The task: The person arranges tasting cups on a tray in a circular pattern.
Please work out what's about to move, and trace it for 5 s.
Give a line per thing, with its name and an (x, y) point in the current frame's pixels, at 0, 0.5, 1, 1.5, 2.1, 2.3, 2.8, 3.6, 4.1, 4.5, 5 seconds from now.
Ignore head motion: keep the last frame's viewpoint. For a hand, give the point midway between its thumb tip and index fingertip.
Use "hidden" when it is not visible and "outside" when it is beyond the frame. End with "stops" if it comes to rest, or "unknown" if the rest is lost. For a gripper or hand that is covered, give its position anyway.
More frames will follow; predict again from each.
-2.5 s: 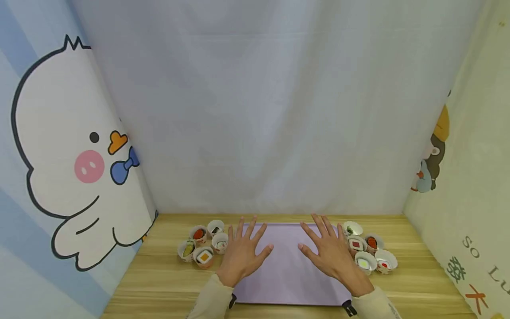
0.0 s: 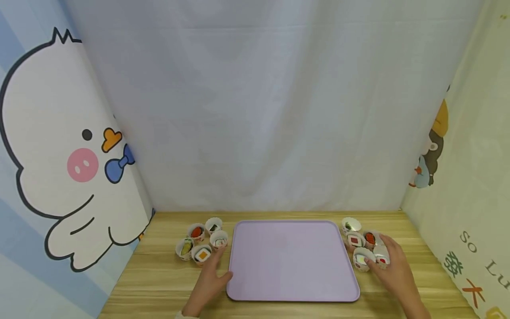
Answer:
white cup with small red-centered sushi: (382, 258) (382, 258) (382, 258) (382, 258) (384, 257) (385, 257) (387, 254) (365, 230) (333, 226) (312, 222) (298, 219)
right hand: (362, 242) (374, 243) (376, 246) (373, 248) (372, 250) (372, 250) (375, 246) (355, 225) (324, 220) (306, 218) (292, 215)

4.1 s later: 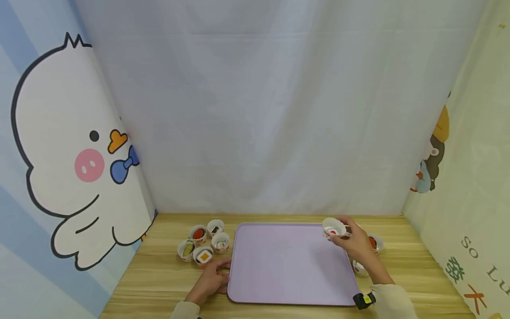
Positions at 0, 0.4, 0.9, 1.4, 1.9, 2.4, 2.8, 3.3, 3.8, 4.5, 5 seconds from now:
white cup with small red-centered sushi: (334, 229) (314, 225) (299, 221) (290, 226) stops
right hand: (325, 223) (307, 220) (293, 218) (284, 222) (284, 223) (290, 221) (301, 222) (321, 225) (340, 228) (359, 241) (361, 250)

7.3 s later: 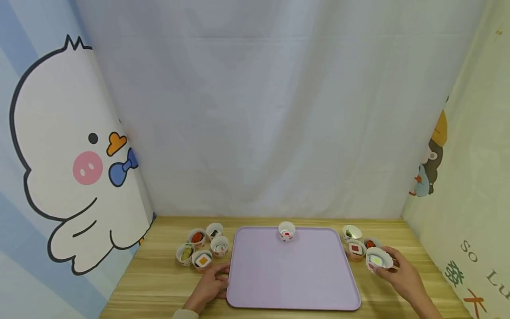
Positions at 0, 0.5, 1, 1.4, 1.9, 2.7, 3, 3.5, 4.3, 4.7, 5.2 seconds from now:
white cup with pale green-centered sushi: (379, 260) (375, 246) (353, 233) (330, 228) (316, 230) (305, 236) stops
right hand: (367, 252) (363, 239) (341, 226) (322, 223) (308, 225) (299, 230) (298, 230) (298, 230) (311, 227) (322, 225) (343, 227)

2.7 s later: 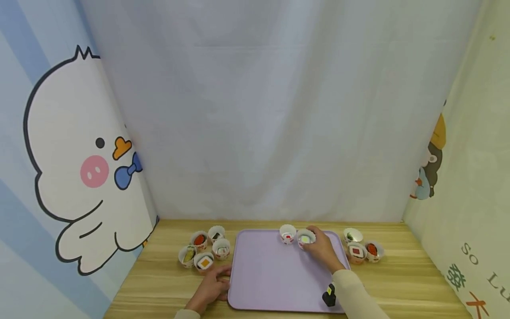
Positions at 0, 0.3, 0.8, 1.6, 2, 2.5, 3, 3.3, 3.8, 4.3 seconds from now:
right hand: (300, 232) (299, 233) (299, 233) (312, 229) (323, 228) (343, 229) (361, 232) (367, 235) (371, 240) (366, 242)

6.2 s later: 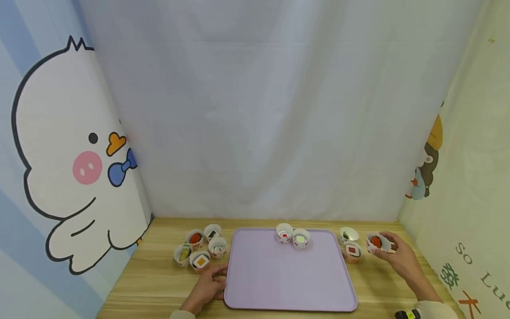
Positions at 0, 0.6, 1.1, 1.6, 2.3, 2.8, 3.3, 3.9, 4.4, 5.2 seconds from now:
white cup with red roe sushi: (379, 244) (358, 243) (340, 243) (325, 245) (315, 251) stops
right hand: (365, 236) (347, 236) (329, 237) (316, 239) (307, 243) (305, 244) (307, 242) (316, 233) (332, 229) (350, 236)

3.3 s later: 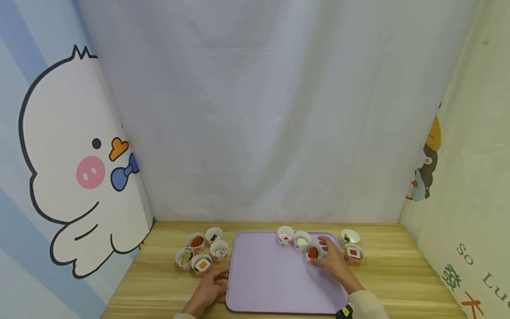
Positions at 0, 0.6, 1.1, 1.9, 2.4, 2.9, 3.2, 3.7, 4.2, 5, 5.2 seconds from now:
white cup with square red-centered sushi: (353, 253) (353, 253) (353, 253) (353, 253) (353, 253) (354, 252) (354, 252) (357, 254) (363, 247) (362, 244) (356, 246)
right hand: (308, 244) (317, 235) (332, 231) (351, 238) (348, 244) (345, 247) (344, 247) (345, 246) (352, 241) (349, 237) (344, 239)

